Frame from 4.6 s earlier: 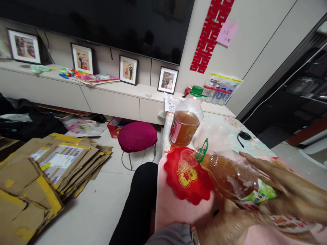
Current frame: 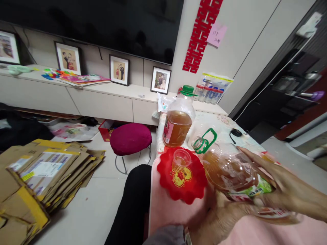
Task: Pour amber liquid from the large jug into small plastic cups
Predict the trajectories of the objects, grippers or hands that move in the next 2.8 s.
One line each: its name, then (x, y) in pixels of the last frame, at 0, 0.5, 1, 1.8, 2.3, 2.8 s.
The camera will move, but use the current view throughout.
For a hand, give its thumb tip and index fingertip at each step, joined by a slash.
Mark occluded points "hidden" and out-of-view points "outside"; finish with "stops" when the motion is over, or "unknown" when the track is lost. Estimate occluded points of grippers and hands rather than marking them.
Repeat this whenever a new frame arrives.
large open jug with green handle: (238, 174) (257, 177) (257, 172) (247, 174) (242, 174) (242, 174)
left hand: (278, 218)/(235, 162) (278, 216)/(233, 165) (262, 205)/(227, 159) (243, 204)/(223, 167) (187, 170)/(174, 149) (187, 165)/(169, 141)
right hand: (250, 194)/(238, 150) (269, 201)/(261, 155) (265, 197)/(255, 158) unknown

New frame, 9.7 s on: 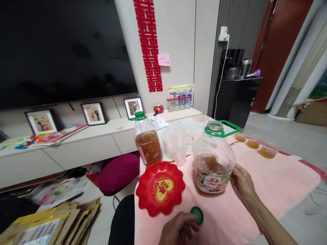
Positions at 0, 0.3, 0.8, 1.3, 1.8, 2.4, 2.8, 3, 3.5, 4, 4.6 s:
small clear plastic cup: hidden hidden hidden hidden hidden hidden hidden hidden (180, 144) (165, 153) (162, 179)

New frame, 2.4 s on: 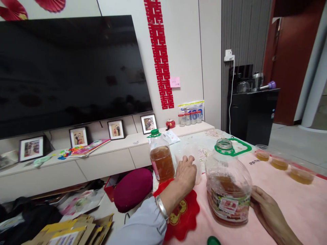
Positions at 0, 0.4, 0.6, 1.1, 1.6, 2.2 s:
small clear plastic cup: hidden hidden hidden (192, 160) (178, 169) (176, 197)
left hand: (196, 177)/(194, 172) (195, 175)/(194, 171) (195, 174)/(193, 171) (191, 164)/(192, 162) (178, 172)/(180, 178) (170, 193)/(172, 195)

